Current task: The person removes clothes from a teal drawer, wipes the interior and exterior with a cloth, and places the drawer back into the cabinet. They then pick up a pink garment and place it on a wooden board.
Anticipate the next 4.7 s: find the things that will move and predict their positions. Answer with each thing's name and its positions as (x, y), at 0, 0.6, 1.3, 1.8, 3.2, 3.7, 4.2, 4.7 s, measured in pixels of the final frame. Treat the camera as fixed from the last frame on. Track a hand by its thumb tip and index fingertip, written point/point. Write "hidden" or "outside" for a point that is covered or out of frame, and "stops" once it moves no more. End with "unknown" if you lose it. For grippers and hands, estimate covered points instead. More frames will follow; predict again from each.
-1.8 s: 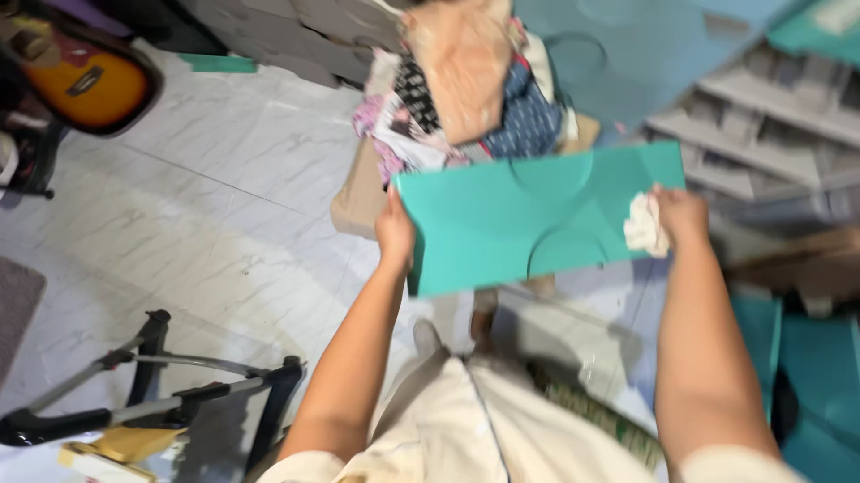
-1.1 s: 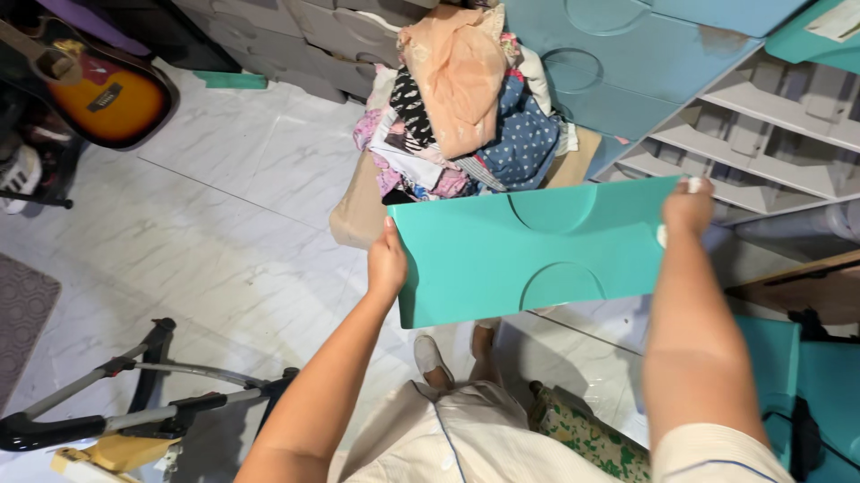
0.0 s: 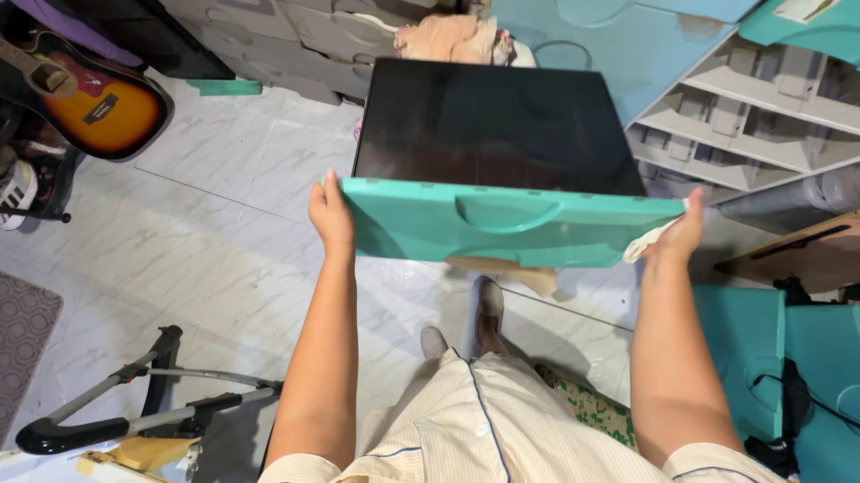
black plastic drawer with teal front: (500, 164) (456, 180) (449, 189) (453, 196) (448, 207) (450, 199) (445, 193) (431, 188)
white wiping cloth: (652, 239) (466, 154) (454, 88) (497, 196) (502, 235) (465, 180) (364, 131) (527, 116)
left hand: (328, 174)/(338, 196) (316, 202)/(326, 221) (281, 224)/(307, 232) (270, 213)/(296, 220) (264, 214)/(291, 230) (274, 215)/(303, 230) (280, 234)/(308, 239) (279, 226)/(308, 235)
right hand: (702, 193)/(678, 190) (499, 140)/(484, 117) (473, 103)/(469, 88) (504, 210)/(504, 195) (510, 236)/(516, 230) (476, 167)/(475, 172) (372, 123)/(378, 117) (523, 85)/(533, 97)

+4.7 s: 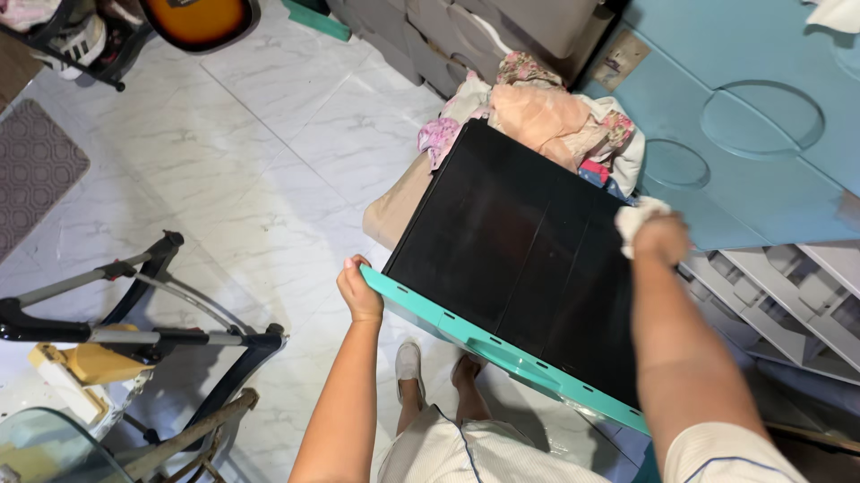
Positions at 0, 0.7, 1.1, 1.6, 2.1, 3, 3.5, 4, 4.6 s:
black plastic drawer with teal front: (517, 275) (521, 296) (632, 299) (656, 312) (635, 302) (643, 289) (630, 289) (629, 282) (575, 280)
white wiping cloth: (638, 221) (561, 250) (756, 263) (606, 261) (586, 302) (578, 303) (728, 307) (554, 237) (670, 304)
peach-pink garment: (537, 121) (598, 137) (641, 172) (730, 233) hidden hidden hidden (802, 329) (802, 329)
left hand: (346, 259)/(370, 273) (438, 258)/(446, 271) (602, 352)/(575, 335) (543, 278)/(532, 225) (537, 263)/(521, 218) (535, 250)/(516, 210) (522, 239)/(504, 210) (532, 246)/(492, 211) (588, 260)/(594, 218)
right hand: (649, 190)/(653, 205) (565, 236)/(563, 234) (795, 255)/(780, 259) (582, 269)/(583, 238) (542, 321)/(534, 318) (535, 326)/(529, 315) (718, 293)/(750, 278) (540, 266)/(551, 233) (688, 294)/(670, 294)

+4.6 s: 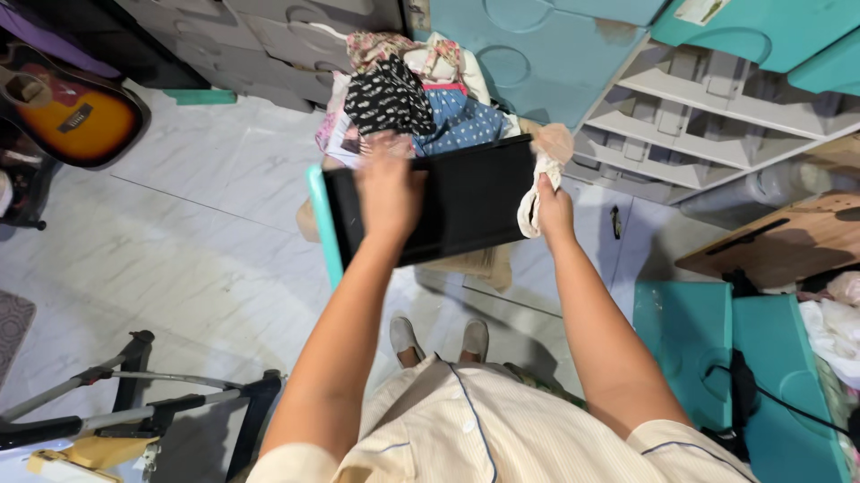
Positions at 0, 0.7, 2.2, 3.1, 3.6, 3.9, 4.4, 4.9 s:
black plastic drawer with teal front: (437, 204) (397, 238) (393, 221) (404, 221) (401, 238) (398, 229) (360, 240) (448, 227)
white wiping cloth: (537, 195) (444, 201) (533, 218) (482, 189) (363, 176) (474, 184) (491, 200) (612, 179)
left hand: (421, 180)/(403, 141) (416, 144)/(407, 173) (286, 148)/(289, 167) (259, 141)/(295, 151) (276, 150)/(291, 170) (277, 158)/(284, 171) (426, 206)/(411, 196) (408, 198)/(394, 205)
right hand: (543, 179)/(537, 186) (454, 214)/(451, 171) (521, 234)/(522, 215) (462, 206)/(472, 191) (365, 195)/(368, 175) (474, 199)/(482, 181) (489, 206)/(494, 202) (640, 171)/(615, 150)

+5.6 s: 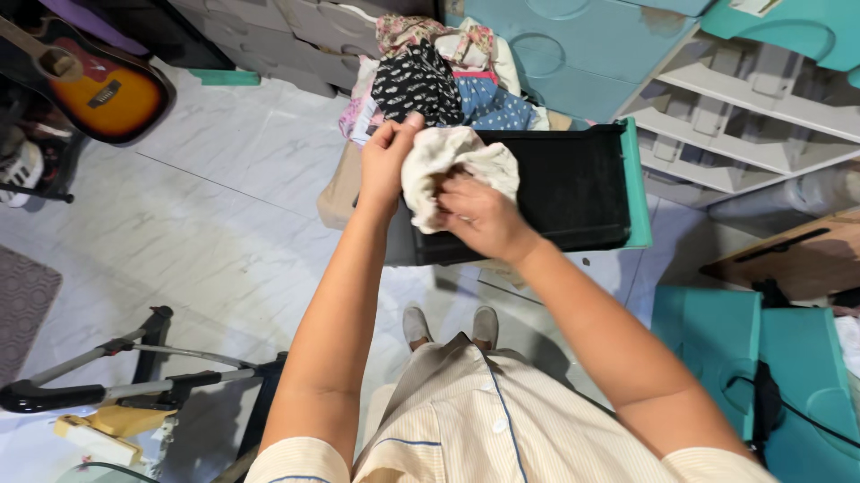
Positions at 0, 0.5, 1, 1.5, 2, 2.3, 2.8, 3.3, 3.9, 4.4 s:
black plastic drawer with teal front: (524, 192) (492, 181) (494, 180) (492, 185) (496, 191) (488, 193) (500, 187) (489, 186) (506, 177) (496, 185)
white wiping cloth: (454, 170) (554, 131) (570, 143) (590, 143) (462, 132) (574, 108) (604, 147) (563, 184) (466, 206) (592, 158)
left hand: (416, 121)/(412, 145) (384, 122)/(386, 146) (394, 123)/(397, 147) (390, 128)/(392, 154) (394, 125)/(397, 157) (398, 132)/(399, 162) (390, 129)/(398, 159) (390, 129)/(396, 160) (387, 129)/(394, 152) (391, 131)/(396, 159)
right hand: (445, 219)/(441, 200) (524, 152)/(524, 154) (564, 170)/(566, 163) (584, 162)/(591, 158) (470, 153)/(483, 147) (578, 131)/(583, 128) (591, 174)/(604, 169) (601, 159)/(597, 142) (473, 231)/(472, 216) (599, 170)/(612, 160)

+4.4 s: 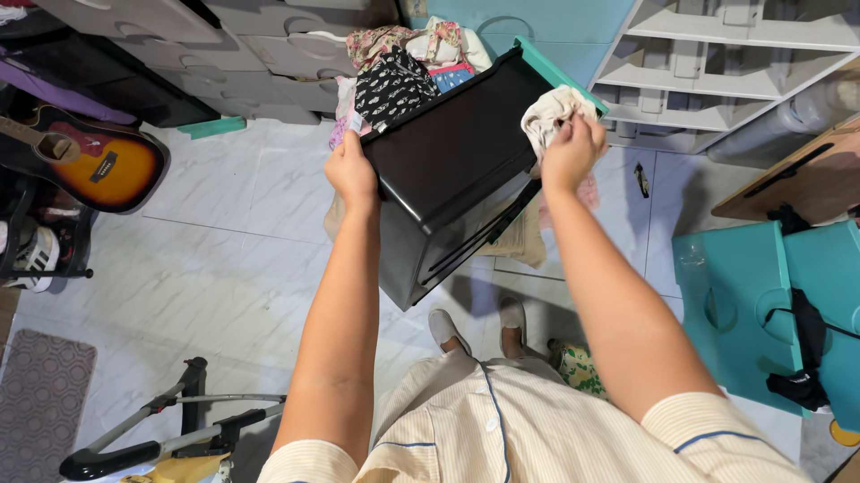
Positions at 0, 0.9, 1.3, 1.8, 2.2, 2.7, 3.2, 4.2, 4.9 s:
black plastic drawer with teal front: (464, 164) (466, 169) (456, 159) (461, 160) (458, 157) (465, 161) (464, 158) (473, 159) (424, 152)
white wiping cloth: (555, 117) (552, 157) (571, 150) (572, 164) (598, 135) (470, 127) (522, 85) (414, 137) (522, 73)
left hand: (350, 133)/(362, 159) (347, 127)/(364, 146) (335, 137)/(349, 156) (335, 139)/(347, 154) (332, 142)/(345, 159) (343, 135)/(347, 165) (357, 119)/(365, 149) (353, 122)/(364, 152) (287, 126)/(300, 150)
right hand: (565, 128)/(575, 115) (538, 161)/(551, 144) (598, 155)/(587, 142) (602, 128)/(595, 131) (631, 112)/(621, 112) (456, 140)/(447, 116) (518, 88)/(541, 68) (407, 159)/(375, 130) (508, 100)/(524, 67)

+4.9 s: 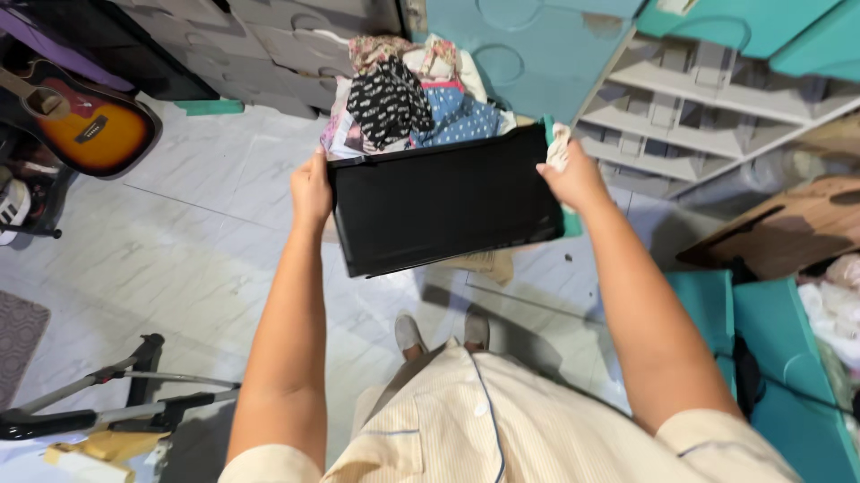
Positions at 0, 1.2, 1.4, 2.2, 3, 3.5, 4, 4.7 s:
black plastic drawer with teal front: (450, 201) (408, 223) (429, 226) (452, 228) (462, 191) (441, 194) (429, 193) (469, 233)
white wiping cloth: (558, 148) (521, 183) (398, 195) (565, 217) outside outside hidden hidden
left hand: (322, 150)/(327, 175) (384, 166)/(378, 172) (342, 167)/(344, 181) (338, 180)/(342, 202) (428, 114)/(411, 139) (391, 126)/(370, 147) (377, 124)/(373, 146) (430, 185)/(422, 194)
right hand: (540, 169)/(560, 142) (523, 178)/(525, 157) (405, 221)/(400, 189) (555, 226)/(557, 207) outside outside (471, 172)/(472, 141) (505, 255)/(513, 206)

